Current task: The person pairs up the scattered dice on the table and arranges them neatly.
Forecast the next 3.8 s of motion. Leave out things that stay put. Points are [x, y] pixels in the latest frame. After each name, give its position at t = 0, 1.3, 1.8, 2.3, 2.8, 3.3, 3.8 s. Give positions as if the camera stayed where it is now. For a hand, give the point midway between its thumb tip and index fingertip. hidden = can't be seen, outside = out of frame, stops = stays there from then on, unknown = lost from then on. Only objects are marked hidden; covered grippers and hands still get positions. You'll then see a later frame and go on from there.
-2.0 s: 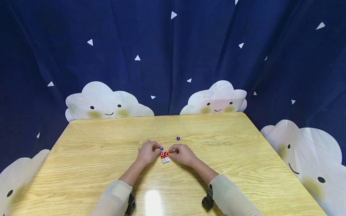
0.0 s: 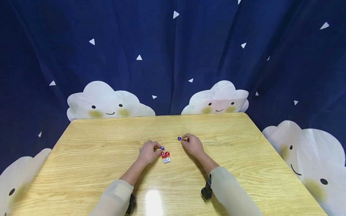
blue die: [180, 139] [177, 140] [173, 143] [171, 144] [167, 146] stops
right hand: [183, 139] [178, 141] [174, 143] [172, 145] [168, 146] stops

